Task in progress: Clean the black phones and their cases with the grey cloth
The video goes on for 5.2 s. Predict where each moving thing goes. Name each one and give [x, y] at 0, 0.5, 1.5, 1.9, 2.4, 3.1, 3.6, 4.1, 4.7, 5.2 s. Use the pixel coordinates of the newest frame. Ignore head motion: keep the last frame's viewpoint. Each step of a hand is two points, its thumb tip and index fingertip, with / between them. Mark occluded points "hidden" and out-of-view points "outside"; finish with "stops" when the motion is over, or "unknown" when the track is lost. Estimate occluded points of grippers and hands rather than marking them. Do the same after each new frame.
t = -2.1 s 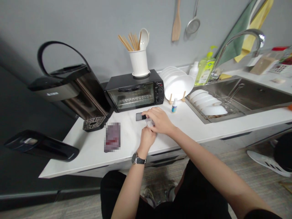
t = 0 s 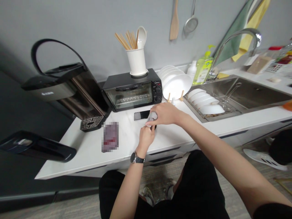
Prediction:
grey cleaning cloth: [152, 117] [148, 124] [144, 123] [150, 115] [148, 118] [159, 115] [166, 114] [165, 119] [163, 124] [154, 129]
right hand: [145, 124]/[152, 117] [143, 120]/[142, 117] [139, 124]/[140, 120] [149, 111]/[148, 115] [147, 112]/[150, 119] [141, 132]/[144, 127] [164, 108]/[163, 117] [156, 129]/[148, 124] [155, 126]/[154, 117] [153, 132]/[149, 122]

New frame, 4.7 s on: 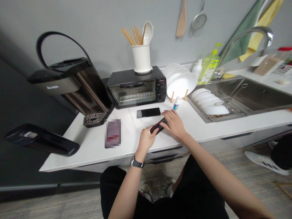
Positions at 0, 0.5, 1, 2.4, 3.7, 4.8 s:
grey cleaning cloth: [167, 122] [157, 127] [147, 133] [148, 141] [150, 134] [162, 121]
black translucent phone case: [160, 125] [161, 123] [163, 122] [163, 122] [166, 121] [166, 120]
left hand: [157, 129]/[159, 129] [153, 131]/[158, 132] [153, 132]/[156, 134] [154, 133]/[154, 134] [154, 133]/[157, 135] [154, 132]/[157, 133]
right hand: [158, 124]/[158, 116] [156, 130]/[153, 120] [144, 145]/[144, 128] [143, 145]/[143, 130] [149, 128]/[150, 129] [148, 128]/[145, 128]

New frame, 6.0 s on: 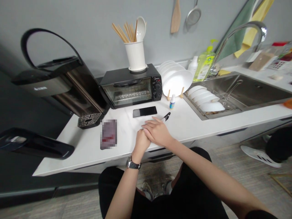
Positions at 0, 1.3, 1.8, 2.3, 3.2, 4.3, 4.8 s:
grey cleaning cloth: [161, 120] [159, 123] [162, 116] [161, 121] hidden [161, 114] [159, 117]
black translucent phone case: [165, 118] [164, 119] [159, 122] [156, 125] [164, 120] [155, 126] [157, 125]
left hand: [149, 133]/[152, 134] [149, 134]/[152, 136] [151, 130]/[154, 131] [154, 128]/[156, 127] [150, 133]/[152, 133] [152, 130]/[154, 132] [154, 130]/[156, 128]
right hand: [145, 128]/[143, 127] [144, 132]/[140, 127] [150, 125]/[146, 125] [160, 114]/[158, 117] [144, 131]/[142, 131] [151, 120]/[149, 122] [159, 114]/[160, 120]

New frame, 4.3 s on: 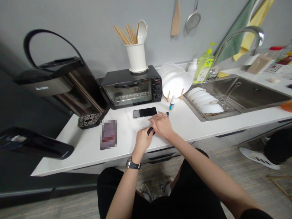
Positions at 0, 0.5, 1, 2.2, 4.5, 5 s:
grey cleaning cloth: [161, 114] [159, 117] [157, 119] [149, 117] hidden [158, 115]
left hand: [151, 131]/[154, 133] [154, 130]/[156, 129] [153, 131]/[155, 130] [158, 125]/[159, 128] stops
right hand: [151, 120]/[149, 122] [159, 115]/[160, 120] [156, 117]/[158, 122] [152, 114]/[155, 120] unknown

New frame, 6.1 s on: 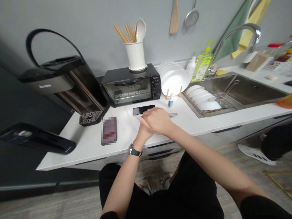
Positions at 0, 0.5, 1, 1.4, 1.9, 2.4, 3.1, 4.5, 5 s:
grey cleaning cloth: [171, 115] [158, 118] [147, 122] [160, 104] [162, 117] [166, 117] [169, 117] [149, 120] [157, 119]
black phone with white sticker on its back: [144, 109] [144, 109] [144, 109] [144, 109] [144, 109] [146, 109] [148, 113] [148, 123] [147, 124]
left hand: [154, 123]/[155, 121] [152, 125]/[153, 123] [151, 126]/[152, 128] [147, 120]/[145, 117] [149, 125]/[140, 118] [141, 114]/[141, 109] [143, 119]/[142, 119] [145, 137]/[136, 120] [146, 137]/[137, 120]
right hand: [138, 118]/[146, 120] [138, 121]/[147, 123] [138, 121]/[146, 125] [159, 105]/[158, 109] [160, 119]/[161, 115] [169, 109]/[170, 118] [174, 106]/[174, 114] [145, 129]/[143, 121] [157, 129]/[154, 119]

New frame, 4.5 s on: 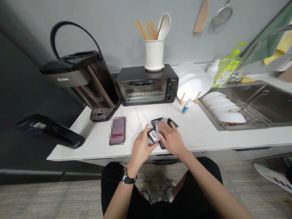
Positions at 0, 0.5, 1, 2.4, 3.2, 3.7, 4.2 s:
grey cleaning cloth: [162, 125] [170, 125] [157, 137] [155, 134] [160, 131] [174, 133] [152, 137]
black phone with white sticker on its back: [162, 130] [161, 131] [166, 131] stops
right hand: [156, 135]/[154, 125] [168, 135]/[167, 124] [155, 153]/[153, 138] [150, 144]/[152, 132] [153, 143]/[156, 129] [169, 144]/[168, 131] [148, 149]/[150, 134]

